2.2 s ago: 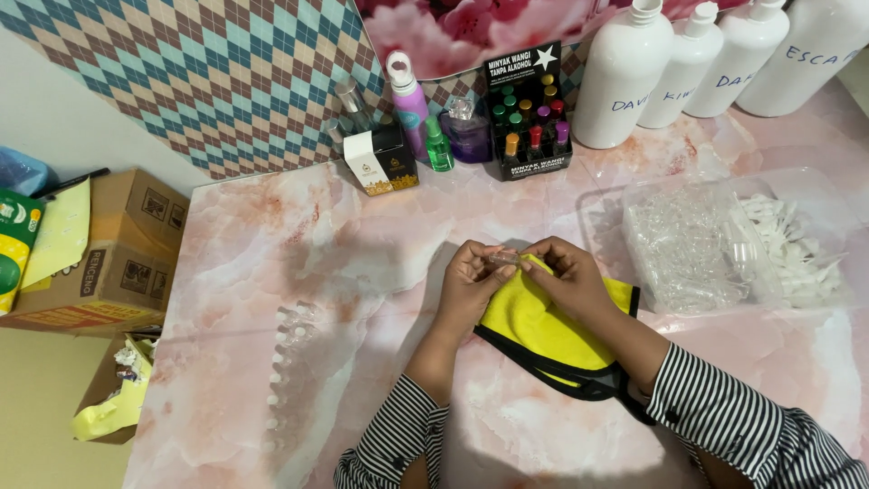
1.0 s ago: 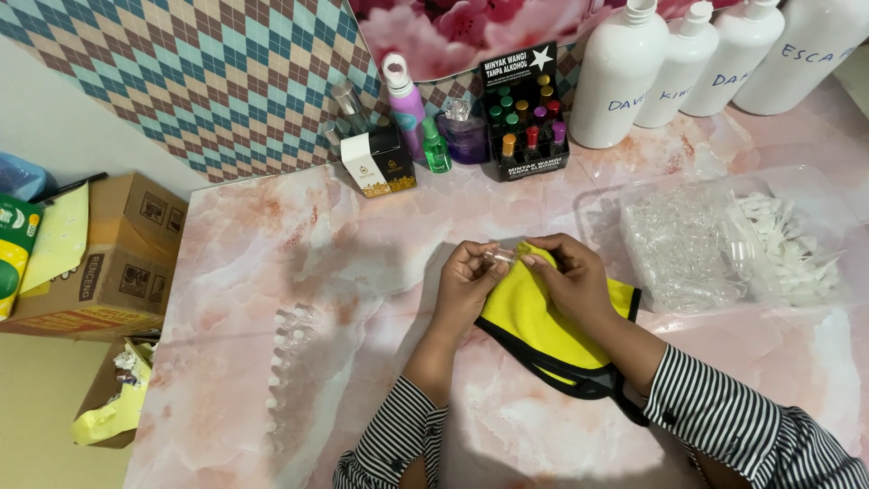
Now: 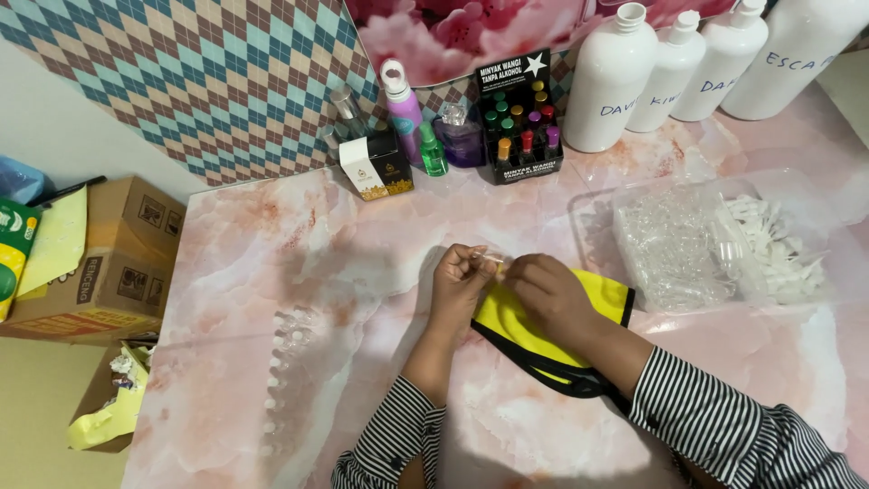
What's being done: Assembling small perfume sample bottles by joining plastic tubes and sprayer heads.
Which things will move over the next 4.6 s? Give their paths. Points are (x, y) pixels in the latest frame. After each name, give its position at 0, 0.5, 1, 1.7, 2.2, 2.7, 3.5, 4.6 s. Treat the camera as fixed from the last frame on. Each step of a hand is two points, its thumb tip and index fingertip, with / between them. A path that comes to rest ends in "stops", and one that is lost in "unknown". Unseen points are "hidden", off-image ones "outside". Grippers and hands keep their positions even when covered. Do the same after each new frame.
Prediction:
left hand: (495, 255)/(480, 257) (487, 253)/(486, 233) (507, 265)/(509, 241) (509, 267)/(505, 245) (506, 267)/(504, 242) (499, 258)/(506, 243) (510, 268)/(506, 242) (507, 260)/(507, 246)
right hand: (506, 292)/(506, 286) (515, 270)/(514, 268) (517, 260)/(516, 257) (512, 265)/(514, 264) (512, 269)/(508, 264) (512, 268)/(508, 263) (515, 258)/(515, 255) (518, 257)/(517, 253)

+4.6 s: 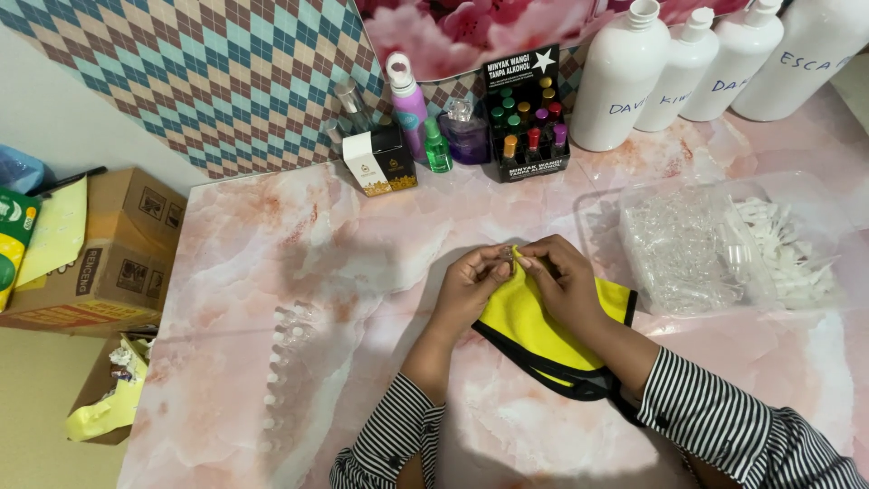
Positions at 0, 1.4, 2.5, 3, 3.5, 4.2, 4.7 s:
left hand: (511, 260)/(512, 245) (493, 252)/(501, 242) (509, 257)/(511, 248) (504, 252)/(508, 240) (484, 244)/(494, 238) (503, 258)/(502, 238) (509, 259)/(506, 239)
right hand: (523, 257)/(522, 253) (509, 271)/(509, 268) (526, 257)/(523, 250) (514, 265)/(515, 254) (507, 271)/(509, 266) (520, 259)/(520, 255) (512, 266)/(513, 264)

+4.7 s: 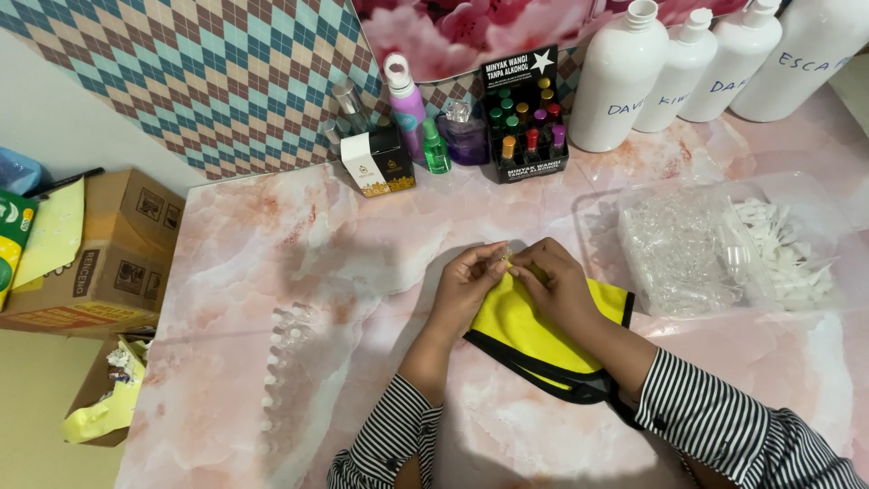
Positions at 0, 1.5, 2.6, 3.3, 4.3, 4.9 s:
left hand: (508, 260)/(505, 239) (497, 252)/(505, 238) (498, 255)/(507, 239) (508, 260)/(509, 248) (509, 272)/(511, 262) (492, 253)/(493, 246)
right hand: (511, 267)/(512, 265) (508, 272)/(507, 264) (505, 273)/(510, 253) (529, 255)/(534, 253) (528, 256)/(531, 270) (526, 254)/(526, 273)

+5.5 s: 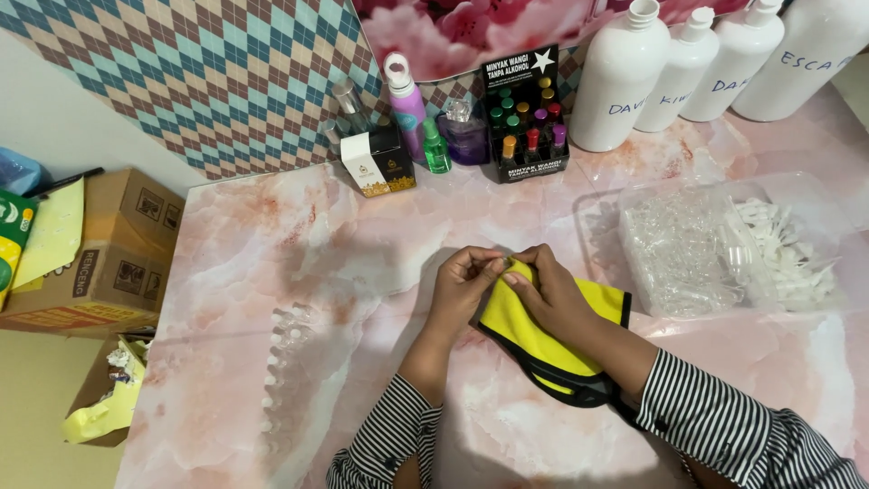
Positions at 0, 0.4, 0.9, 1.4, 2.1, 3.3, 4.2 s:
left hand: (506, 260)/(505, 253) (508, 264)/(508, 257) (509, 265)/(509, 257) (505, 261)/(505, 253) (481, 249)/(485, 240) (506, 268)/(510, 257) (511, 269)/(518, 259)
right hand: (511, 276)/(519, 263) (525, 257)/(528, 266) (531, 251)/(532, 263) (529, 255)/(531, 262) (515, 266)/(514, 263) (523, 260)/(530, 251) (530, 254)/(533, 255)

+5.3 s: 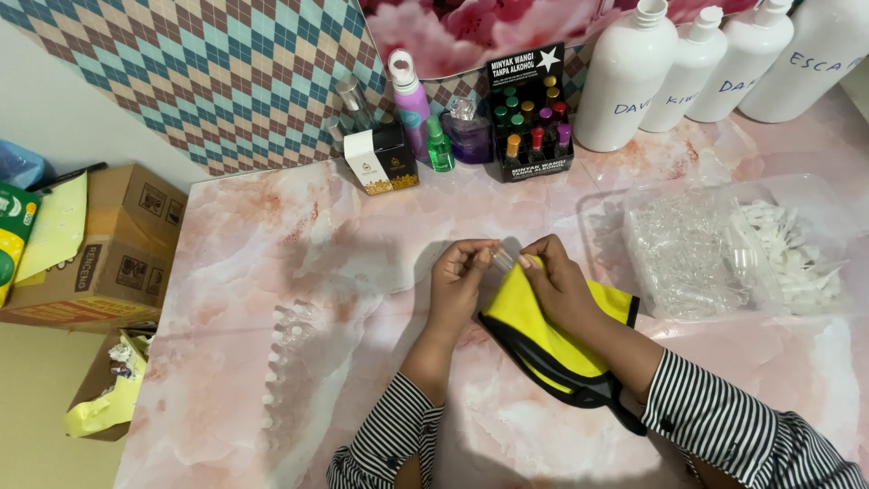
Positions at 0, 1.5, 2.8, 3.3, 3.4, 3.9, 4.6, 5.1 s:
yellow cloth with black trim: (554, 331) (540, 351) stops
small clear sample vial: (502, 258) (501, 269) (778, 269) (729, 266) (719, 265) (671, 263) (472, 292) (460, 297)
white sprayer head with thin tube: hidden hidden hidden hidden hidden (798, 250) (502, 273) (492, 287)
left hand: (488, 249)/(492, 239) (500, 257)/(504, 252) (802, 274)/(807, 254) (800, 280)/(786, 276) (809, 278)/(792, 274) (675, 266)/(676, 253) (459, 283)/(472, 292) (443, 278)/(464, 291)
right hand: (526, 259)/(527, 256) (503, 298)/(506, 296) (790, 254)/(784, 235) (773, 278)/(757, 254) (776, 277)/(761, 257) (785, 257)/(791, 242) (505, 280)/(505, 267) (500, 290)/(495, 281)

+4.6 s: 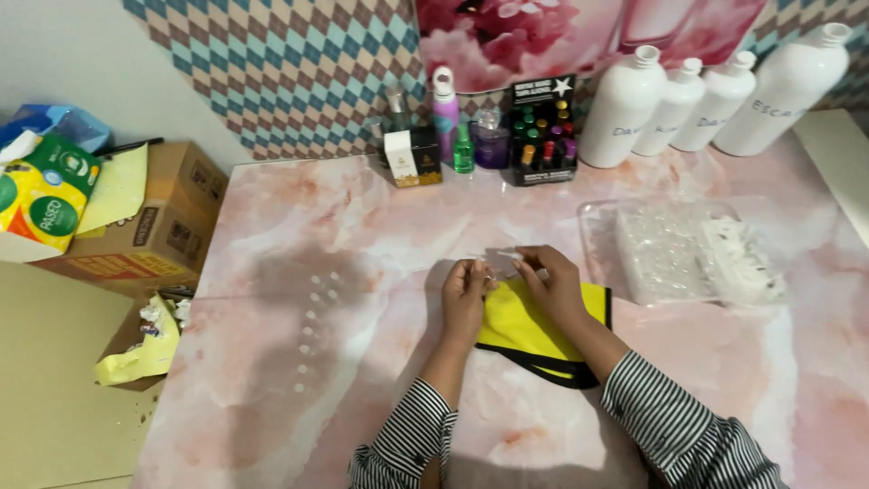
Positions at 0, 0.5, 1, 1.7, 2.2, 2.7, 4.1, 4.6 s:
yellow cloth with black trim: (540, 330) (540, 330) (540, 330) (540, 330) (540, 330) (540, 330) (526, 317) (542, 320)
small clear sample vial: (487, 269) (478, 272) (485, 273) (486, 276) (473, 274) (350, 312) hidden hidden
white sprayer head with thin tube: (513, 257) (504, 267) (497, 271) (494, 275) (485, 272) (352, 308) hidden hidden
left hand: (478, 261)/(487, 269) (465, 255)/(481, 268) (478, 257)/(488, 277) (479, 261)/(484, 280) (459, 267)/(466, 267) (345, 320)/(371, 300) (547, 321)/(548, 305) (588, 301)/(593, 285)
right hand: (515, 262)/(516, 251) (511, 270)/(507, 262) (505, 276)/(495, 268) (493, 283)/(490, 277) (479, 280)/(483, 266) (355, 319)/(349, 311) (547, 307)/(547, 296) (582, 291)/(582, 269)

